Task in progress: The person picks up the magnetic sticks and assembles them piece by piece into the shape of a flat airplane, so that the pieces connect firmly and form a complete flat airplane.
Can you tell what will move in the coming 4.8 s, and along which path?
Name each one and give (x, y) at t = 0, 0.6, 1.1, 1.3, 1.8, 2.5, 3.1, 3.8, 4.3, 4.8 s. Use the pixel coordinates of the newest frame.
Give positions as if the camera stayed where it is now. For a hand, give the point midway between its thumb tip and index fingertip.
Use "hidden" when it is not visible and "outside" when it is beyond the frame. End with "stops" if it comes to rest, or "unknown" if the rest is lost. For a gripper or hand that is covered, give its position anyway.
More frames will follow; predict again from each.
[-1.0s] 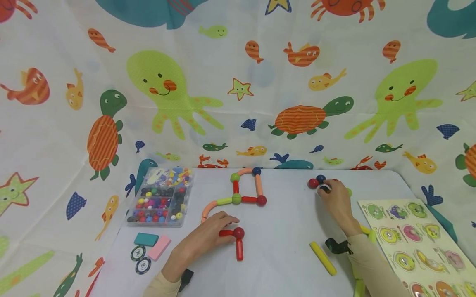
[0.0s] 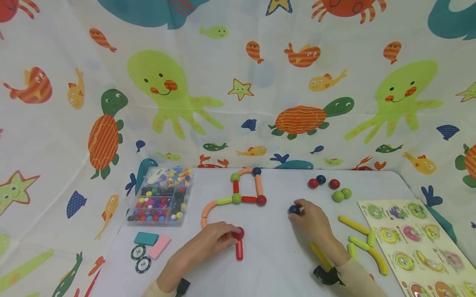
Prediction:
dark blue magnetic ball: (295, 210) (269, 234) (249, 265) (244, 267) (237, 266) stops
curved yellow magnetic stick: (380, 260) (380, 260) (380, 260) (380, 260) (380, 260) (380, 260) (380, 260) (379, 256) (378, 254) (372, 252)
left hand: (235, 241) (237, 255) (237, 252) (236, 252) (235, 252) (234, 254) stops
right hand: (289, 211) (264, 237) (243, 270) (238, 273) (234, 272) (245, 268) (273, 248) (367, 244) (373, 259) (363, 254)

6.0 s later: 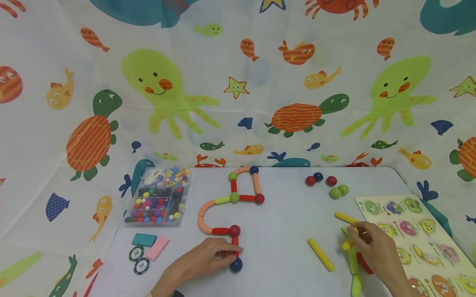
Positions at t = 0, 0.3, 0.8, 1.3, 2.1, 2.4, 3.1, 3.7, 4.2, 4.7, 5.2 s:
curved yellow magnetic stick: (350, 244) (318, 240) (273, 256) (266, 258) (256, 267) stops
light green magnetic ball: (335, 193) (335, 193) (335, 193) (335, 193) (335, 193) (335, 193) (335, 193) (335, 193) (336, 193) (335, 193) (323, 200)
left hand: (235, 259) (235, 261) (237, 265) (237, 266) (237, 266) (237, 266) (236, 266) (239, 265) (241, 265) (248, 271) (249, 273)
right hand: (346, 230) (317, 231) (270, 247) (264, 254) (250, 273) (247, 276) (249, 274) (295, 219) (331, 193) (331, 193) (319, 200)

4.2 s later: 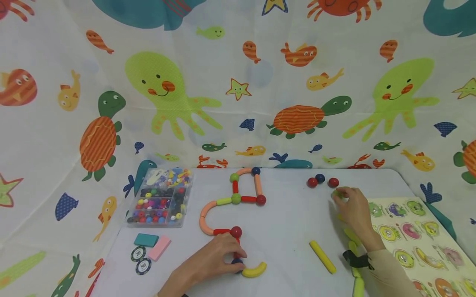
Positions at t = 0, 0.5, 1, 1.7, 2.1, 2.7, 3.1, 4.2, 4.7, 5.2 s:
light green magnetic ball: (338, 195) (337, 195) (324, 202) (283, 236) (272, 256) (268, 265) stops
long yellow magnetic stick: (323, 257) (323, 257) (323, 257) (323, 257) (323, 257) (323, 257) (319, 255) (311, 251) (285, 243) (270, 236)
left hand: (242, 266) (249, 272) (250, 274) (249, 275) (249, 276) (249, 277) (250, 277) (252, 275) stops
right hand: (333, 195) (333, 194) (320, 201) (278, 236) (266, 258) (265, 265) (286, 247) (302, 248) (278, 240) (265, 232)

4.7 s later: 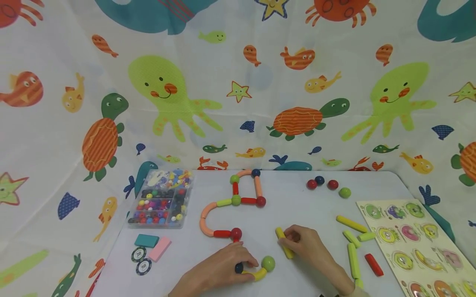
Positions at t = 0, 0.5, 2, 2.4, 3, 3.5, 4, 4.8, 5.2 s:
long yellow magnetic stick: (284, 243) (269, 236) (268, 246) stops
red magnetic ball: (312, 184) (312, 184) (312, 184) (312, 184) (310, 184) (305, 190) (289, 204) (273, 220) (269, 225)
left hand: (253, 275) (254, 276) (251, 279) (252, 279) (255, 272) (259, 267) (262, 255) (265, 254) (266, 254)
right hand: (278, 241) (265, 233) (285, 226) (308, 197) (309, 183) (303, 190) (286, 204) (269, 222) (266, 227)

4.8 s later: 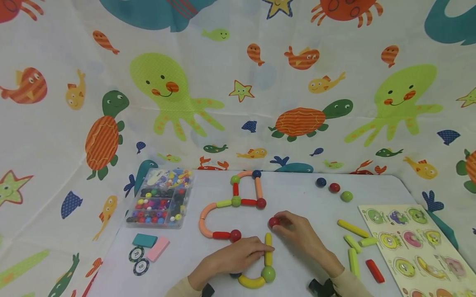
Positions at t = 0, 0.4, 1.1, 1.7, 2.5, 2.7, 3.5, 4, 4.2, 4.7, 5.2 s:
red magnetic ball: (274, 223) (269, 228) (269, 228) (269, 228) (269, 228) (269, 228) hidden hidden hidden (269, 226) (266, 233)
short light green magnetic stick: (352, 243) (352, 243) (352, 243) (349, 241) (345, 237) (335, 229) (259, 231) (250, 237) stops
left hand: (264, 257) (266, 257) (252, 247) (238, 232) (237, 235) (237, 236) (236, 238) (236, 237) (236, 238) (242, 240) (242, 241)
right hand: (270, 225) (266, 229) (277, 227) (335, 226) (340, 240) (329, 231) (251, 234) (242, 240) (241, 240) (257, 228) (260, 232)

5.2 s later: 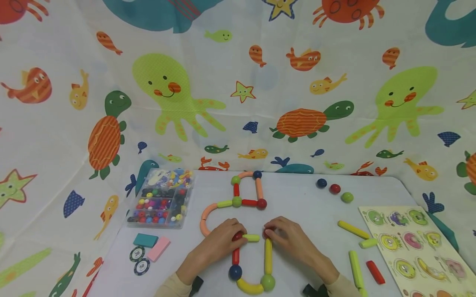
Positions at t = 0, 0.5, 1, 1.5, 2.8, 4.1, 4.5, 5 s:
long yellow magnetic stick: (353, 229) (353, 229) (353, 229) (353, 229) (346, 225) (280, 210) stops
right hand: (261, 233) (258, 236) (258, 236) (281, 226) (342, 227) (276, 214) stops

